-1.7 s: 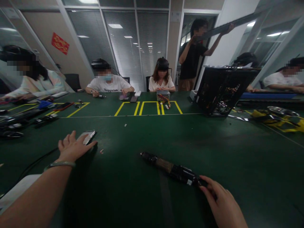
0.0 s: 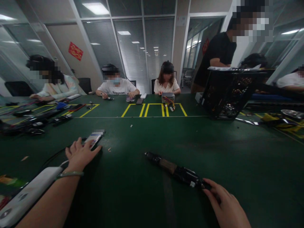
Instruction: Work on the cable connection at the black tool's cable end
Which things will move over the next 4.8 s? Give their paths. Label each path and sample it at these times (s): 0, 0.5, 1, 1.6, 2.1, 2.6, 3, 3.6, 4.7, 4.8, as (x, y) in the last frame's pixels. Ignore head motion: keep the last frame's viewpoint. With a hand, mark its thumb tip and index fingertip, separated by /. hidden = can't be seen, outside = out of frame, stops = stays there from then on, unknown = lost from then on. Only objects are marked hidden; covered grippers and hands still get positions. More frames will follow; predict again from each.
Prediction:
black cylindrical corded tool: (174, 169) (174, 169) (170, 159) (161, 157) (157, 158) (151, 159) (151, 161) (146, 154) stops
left hand: (100, 145)/(92, 141) (110, 144)/(106, 136) (188, 173)/(193, 160) (184, 160)/(188, 155) (180, 164)/(183, 161) (177, 166)/(177, 164) (178, 168)/(179, 164) (171, 159)/(172, 156) (169, 156)/(169, 154) (168, 156)/(170, 154)
right hand: (207, 190)/(204, 181) (206, 190)/(204, 180) (201, 161)/(197, 157) (189, 156)/(184, 151) (184, 161)/(181, 157) (180, 163)/(177, 160) (182, 169)/(180, 167) (174, 157)/(173, 158) (173, 154)/(171, 155) (173, 155)/(172, 155)

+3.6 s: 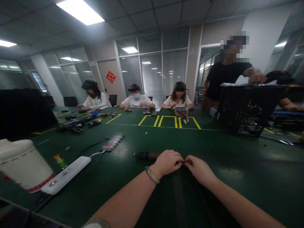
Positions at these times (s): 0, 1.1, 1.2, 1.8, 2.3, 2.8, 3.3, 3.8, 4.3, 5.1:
left hand: (183, 164)/(184, 162) (180, 161)/(181, 159) (180, 161)/(181, 159) (180, 161)/(182, 160) (182, 157)/(182, 156) stops
right hand: (186, 163)/(185, 165) (184, 162)/(183, 163) (184, 162)/(183, 163) (184, 160)/(184, 163) (185, 156)/(184, 158) (186, 158)/(185, 160) stops

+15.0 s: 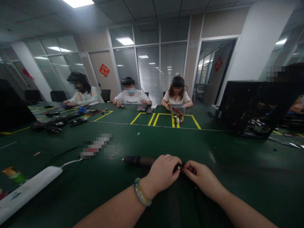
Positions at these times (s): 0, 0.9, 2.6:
left hand: (179, 170)/(182, 166) (179, 170)/(182, 168) (170, 170)/(174, 156)

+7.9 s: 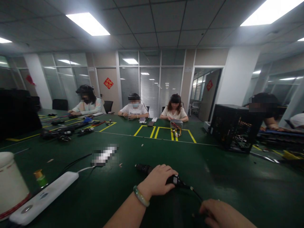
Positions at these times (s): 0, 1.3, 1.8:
left hand: (177, 188)/(179, 175) (187, 181)/(185, 178) (188, 183)/(186, 179)
right hand: (210, 219)/(202, 218) (193, 176)/(191, 176) (193, 186)/(191, 184)

